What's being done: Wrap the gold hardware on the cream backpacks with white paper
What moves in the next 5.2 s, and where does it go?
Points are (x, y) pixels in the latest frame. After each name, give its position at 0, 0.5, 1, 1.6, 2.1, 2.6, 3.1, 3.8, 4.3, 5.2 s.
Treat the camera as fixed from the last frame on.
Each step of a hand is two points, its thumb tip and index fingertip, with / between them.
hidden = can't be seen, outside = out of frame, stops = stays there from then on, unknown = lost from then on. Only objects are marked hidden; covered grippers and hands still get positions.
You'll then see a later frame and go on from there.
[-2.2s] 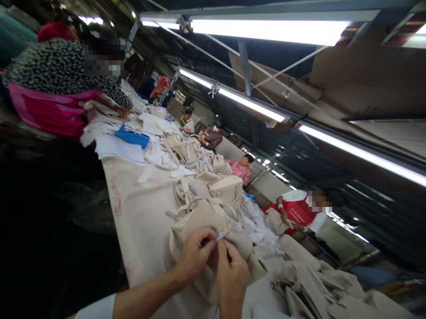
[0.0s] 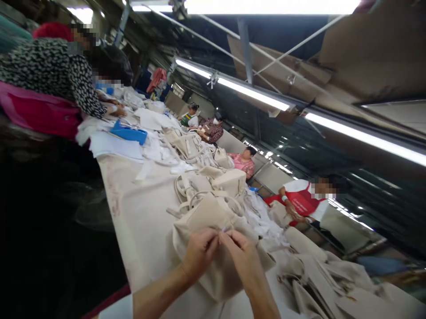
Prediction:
cream backpack with gold zipper: (214, 244) (213, 243) (212, 243) (214, 245) (220, 247) (208, 207) (210, 243) (222, 233) (228, 236) (229, 238)
long white paper strip: (219, 234) (219, 234) (207, 251) (212, 251) (210, 247) (210, 247) (210, 247) hidden hidden hidden
left hand: (220, 236)/(222, 246) (218, 236)/(220, 237) (218, 238)/(207, 236) (218, 255)/(211, 246) (192, 261)/(194, 249) (177, 191)/(182, 187) (191, 229)/(187, 243) (219, 226)/(211, 228) (223, 234)/(214, 235) (223, 235)/(212, 235)
right hand: (220, 233)/(221, 247) (219, 236)/(218, 243) (222, 230)/(221, 222) (229, 225)/(222, 216) (231, 204)/(228, 192) (272, 171)/(275, 165) (268, 212)/(263, 207) (281, 230)/(271, 217) outside outside

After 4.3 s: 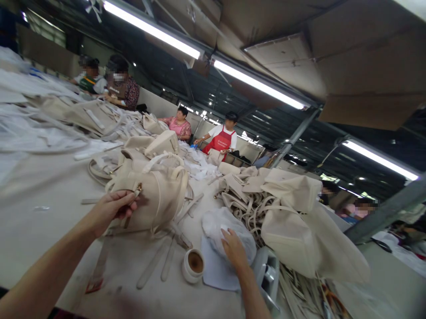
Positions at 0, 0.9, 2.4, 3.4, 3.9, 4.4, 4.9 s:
right hand: (223, 238)/(221, 237) (222, 230)/(221, 228) (232, 229)/(229, 232) (227, 228)/(227, 227) (231, 231)/(229, 235) (237, 232)/(237, 230) (236, 238)/(234, 239)

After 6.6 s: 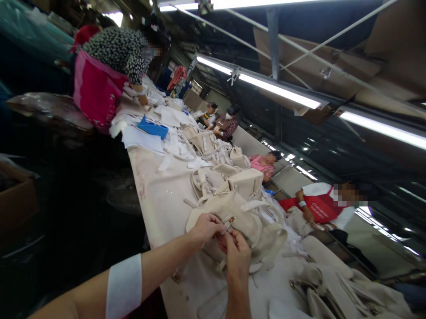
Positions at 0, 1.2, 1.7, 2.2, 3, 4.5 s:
left hand: (227, 229)/(224, 230) (230, 224)/(219, 221) (230, 224)/(222, 229) (229, 223)/(223, 228) (227, 223)/(224, 226) (227, 231)/(226, 235)
right hand: (224, 229)/(224, 227) (229, 223)/(224, 225) (230, 221)/(230, 223) (231, 221)/(228, 223) (230, 220)/(234, 222) (231, 219)/(234, 224)

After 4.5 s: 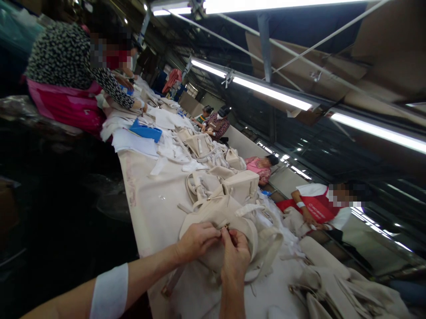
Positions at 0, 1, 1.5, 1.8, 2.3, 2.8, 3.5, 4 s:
cream backpack with gold zipper: (223, 232) (238, 232) (237, 231) (232, 233) (220, 230) stops
small white paper piece: (220, 229) (228, 228) (229, 230) (227, 230) (221, 231) (220, 232) (220, 233) (220, 230)
left hand: (220, 240)/(219, 244) (234, 234)/(225, 238) (233, 233)/(225, 237) (225, 232)/(222, 242) (218, 235)/(216, 246) (217, 237)/(222, 233) (221, 232)/(217, 234) (225, 230)/(213, 231)
right hand: (225, 226)/(228, 231) outside unknown

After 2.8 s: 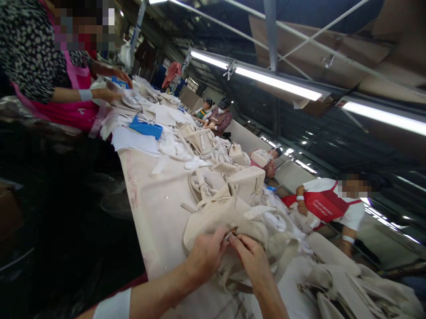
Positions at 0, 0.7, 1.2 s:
left hand: (224, 242)/(230, 236) (230, 237)/(225, 239) (233, 235)/(220, 235)
right hand: (229, 236)/(232, 250) (226, 238)/(225, 244) (232, 238)/(227, 236)

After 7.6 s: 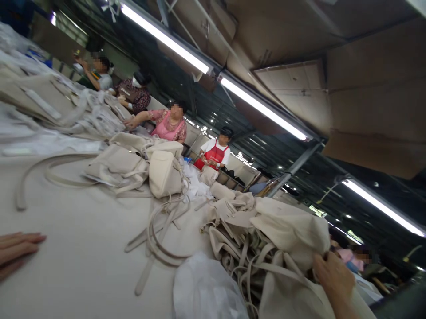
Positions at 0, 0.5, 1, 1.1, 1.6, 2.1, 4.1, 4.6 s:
cream backpack with gold flap clasp: (291, 232) (163, 217) outside outside (44, 227) outside hidden hidden
right hand: (316, 251)/(313, 261) (213, 213)/(213, 216) (130, 250)/(132, 253) (125, 255)/(125, 261) (75, 285)/(72, 282) (38, 312)/(52, 292) unknown

